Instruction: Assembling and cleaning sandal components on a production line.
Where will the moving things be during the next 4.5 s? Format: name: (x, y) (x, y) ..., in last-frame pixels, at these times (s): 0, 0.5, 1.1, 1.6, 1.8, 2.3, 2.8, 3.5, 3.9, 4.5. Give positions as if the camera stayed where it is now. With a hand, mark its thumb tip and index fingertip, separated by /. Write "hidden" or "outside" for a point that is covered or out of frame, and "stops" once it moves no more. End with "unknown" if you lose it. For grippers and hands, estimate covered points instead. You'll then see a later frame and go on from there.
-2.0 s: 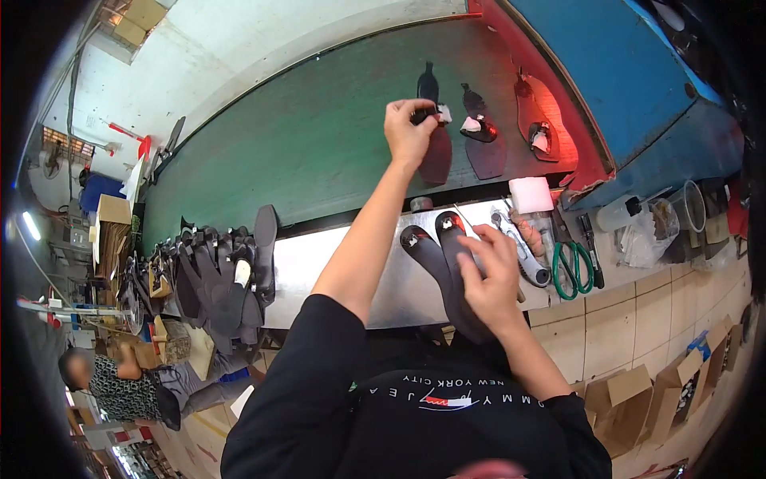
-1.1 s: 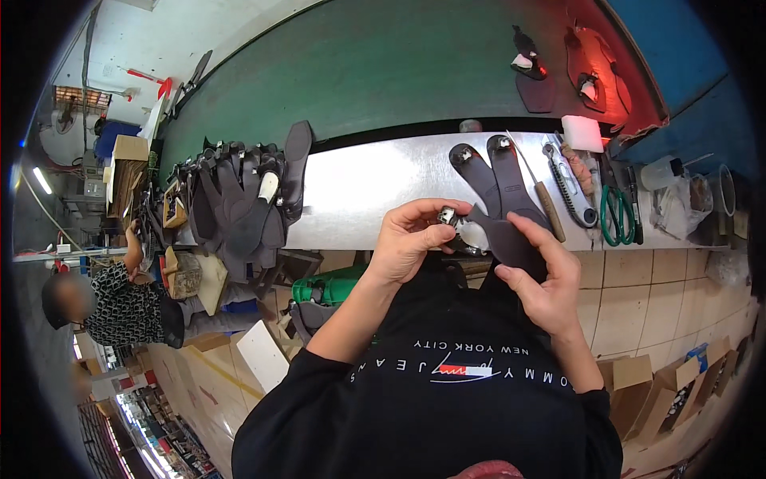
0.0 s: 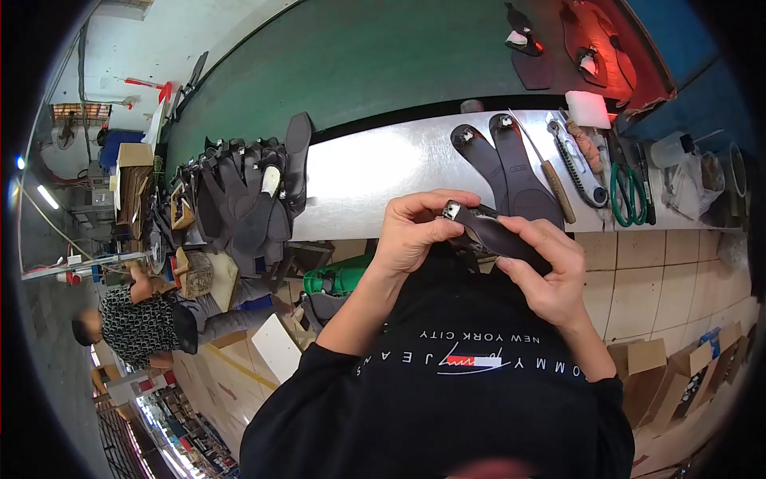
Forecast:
black sandal sole with heel: (507, 242) (511, 254) (517, 258) (517, 252) (521, 252) (514, 254) (513, 260) (518, 261) (510, 238) (505, 192)
black sandal sole with heel: (527, 51) (527, 51) (527, 51) (527, 51) (527, 51) (527, 51) (527, 51) (527, 51) (527, 51) (493, 59)
left hand: (458, 228)/(461, 204) (453, 242)/(466, 213) (458, 245)/(479, 223) (460, 235)/(482, 207) (464, 238)/(481, 207) (464, 232)/(479, 209) (454, 217)/(469, 188) (474, 241)/(481, 236) (491, 207)/(490, 204) (515, 48)/(481, 27)
right hand: (508, 260)/(508, 221) (505, 264)/(504, 225) (501, 262)/(501, 225) (499, 254)/(496, 243) (499, 259)/(493, 247) (488, 265)/(492, 249) (490, 261)/(490, 246) (494, 253)/(508, 250) (499, 230)/(506, 225) (505, 171)/(511, 158)

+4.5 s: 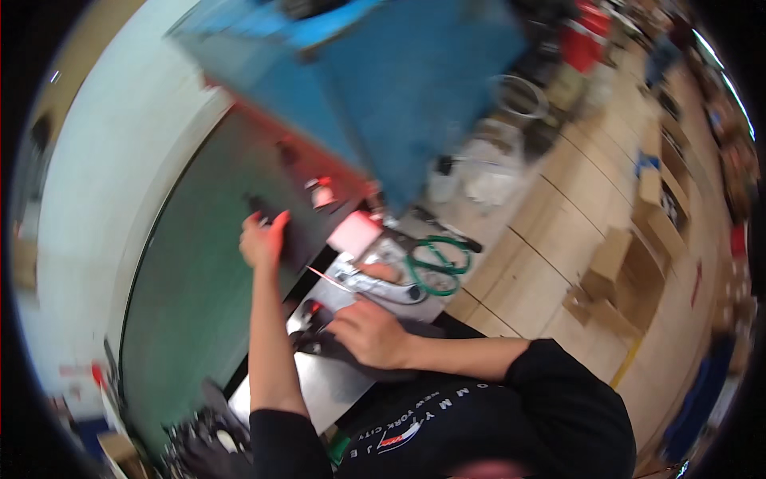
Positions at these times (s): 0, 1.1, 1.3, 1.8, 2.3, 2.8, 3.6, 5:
black sandal sole with heel: (283, 237) (341, 411) (328, 443) (334, 450) (340, 443) (337, 436) (341, 438) (358, 446)
left hand: (289, 213)/(258, 214) (317, 400)/(305, 371) (325, 414)/(306, 391) (328, 419)/(312, 400) (314, 404)/(316, 396) (316, 405)/(314, 388) (332, 407)/(318, 390) (347, 425)/(337, 412)
right hand: (344, 336)/(339, 327) (374, 397)/(365, 359) (373, 425)/(364, 401) (375, 422)/(349, 404) (377, 421)/(350, 401) (376, 410)/(350, 390) (375, 414)/(349, 397) (375, 423)/(352, 413)

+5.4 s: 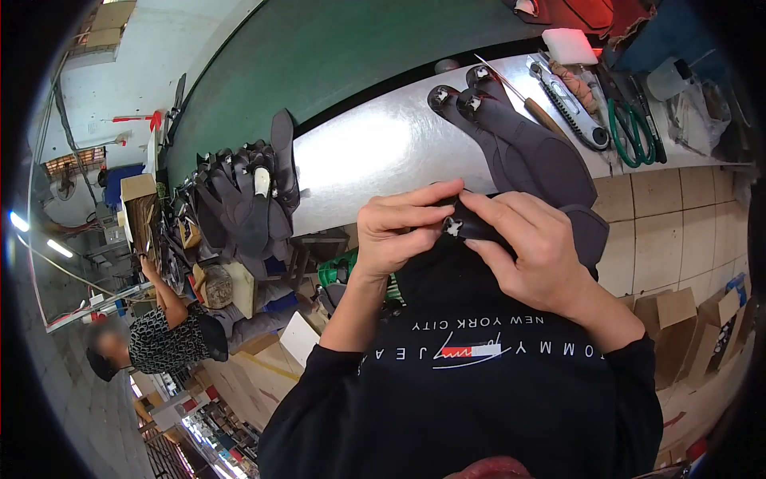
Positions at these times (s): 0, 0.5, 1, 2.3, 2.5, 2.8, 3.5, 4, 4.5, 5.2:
black sandal sole with heel: (517, 230) (515, 216) (514, 213) (510, 223) (512, 223) (516, 226) (511, 229) (534, 154) (541, 151) (526, 149)
black sandal sole with heel: (528, 8) (528, 8) (528, 8) (528, 8) (528, 8) (528, 8) (528, 8) (528, 8) outside outside
left hand: (434, 231)/(447, 208) (446, 206)/(461, 174) (450, 209)/(463, 172) (439, 193)/(454, 163) (439, 201)/(462, 183) (451, 211)/(472, 197) (467, 208)/(468, 209) (461, 21)/(451, 15) (513, 2)/outside (520, 8)/outside
right hand: (483, 240)/(474, 199) (487, 216)/(483, 204) (483, 218)/(479, 210) (479, 235)/(477, 216) (485, 226)/(491, 212) (483, 225)/(496, 219) (484, 216)/(492, 210) (482, 145)/(489, 133) (491, 128)/(495, 122) (489, 127)/(493, 123)

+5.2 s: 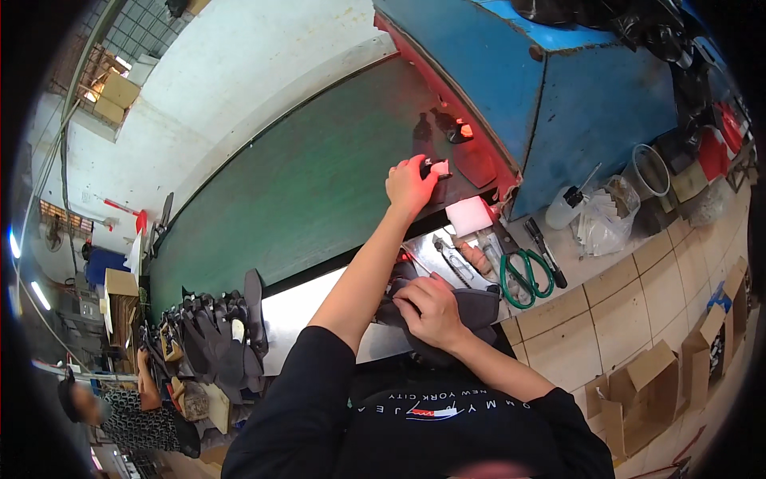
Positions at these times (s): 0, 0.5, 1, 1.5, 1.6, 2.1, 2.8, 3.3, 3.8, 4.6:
black sandal sole with heel: (431, 168) (382, 246) (385, 345) (377, 374) (377, 374) (384, 378) (396, 385) (401, 374) (410, 374) (405, 379)
left hand: (438, 171)/(420, 158) (368, 228)/(363, 207) (346, 358)/(344, 336) (342, 374)/(340, 348) (342, 374)/(342, 348) (351, 376)/(348, 352) (353, 388)/(356, 369) (360, 379)/(361, 350) (367, 371)/(370, 347) (355, 358)/(370, 341)
right hand: (401, 301)/(404, 298) (426, 288)/(428, 276) (386, 382)/(397, 359) (389, 390)/(373, 362) (389, 390)/(374, 363) (389, 390)/(372, 364) (386, 393)/(368, 373) (388, 386)/(376, 377) (395, 388)/(384, 376) (388, 384)/(384, 375)

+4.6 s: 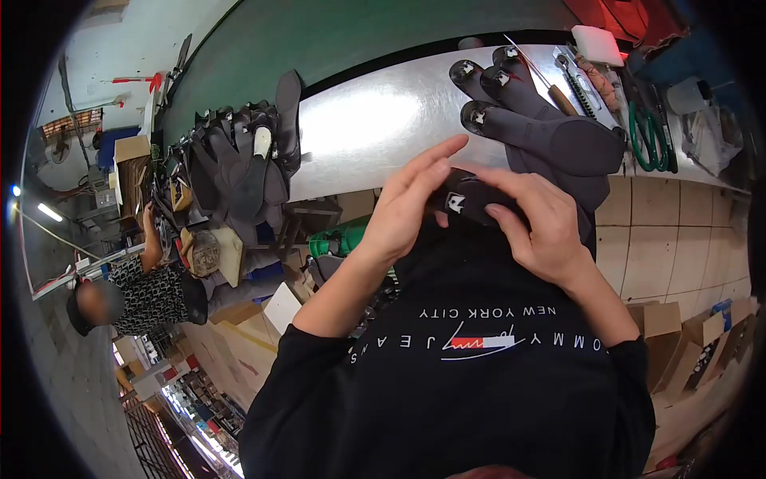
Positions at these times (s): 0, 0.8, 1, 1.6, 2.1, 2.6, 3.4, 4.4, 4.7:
black sandal sole with heel: (512, 210) (519, 217) (520, 219) (543, 148) (554, 129) stops
black sandal sole with heel: outside outside outside outside outside outside (496, 162) (505, 192) (520, 201)
left hand: (444, 166)/(464, 148) (472, 192)/(479, 193) (477, 196)/(481, 193) (490, 14)/(487, 4) outside outside (428, 163)/(434, 131) (445, 188)/(453, 152) (443, 200)/(462, 163)
right hand: (488, 213)/(491, 195) (492, 211)/(507, 207) (494, 208)/(505, 202) (522, 112)/(532, 109) (528, 107)/(531, 82) (531, 100)/(534, 78) (503, 197)/(506, 140) (500, 210)/(493, 162) (496, 215)/(492, 168)

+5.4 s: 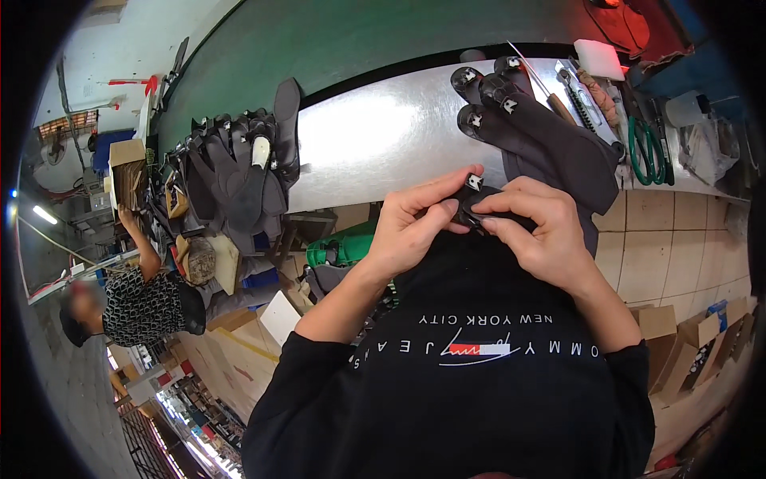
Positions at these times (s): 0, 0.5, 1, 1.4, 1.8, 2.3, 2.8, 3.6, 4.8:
black sandal sole with heel: (521, 212) (520, 216) (517, 213) (519, 222) (525, 228) (535, 224) (427, 124) (434, 119) (405, 115)
thin metal file with wooden handle: (549, 96) (549, 96) (549, 96) (549, 96) (549, 96) (549, 96) (548, 83) (456, 170) (424, 228)
left hand: (453, 205)/(473, 170) (456, 203)/(471, 171) (451, 195)/(469, 163) (445, 198)/(471, 178) (455, 203)/(476, 200) (460, 210)/(461, 202) (376, 177)/(385, 167) (405, 166)/(417, 165) (335, 158)/(388, 165)
right hand: (495, 225)/(487, 207) (489, 241)/(488, 216) (485, 234)/(489, 223) (495, 221)/(506, 211) (492, 221)/(505, 217) (494, 208)/(502, 204) (561, 87)/(567, 84) (459, 196)/(451, 160) (441, 235)/(436, 230)

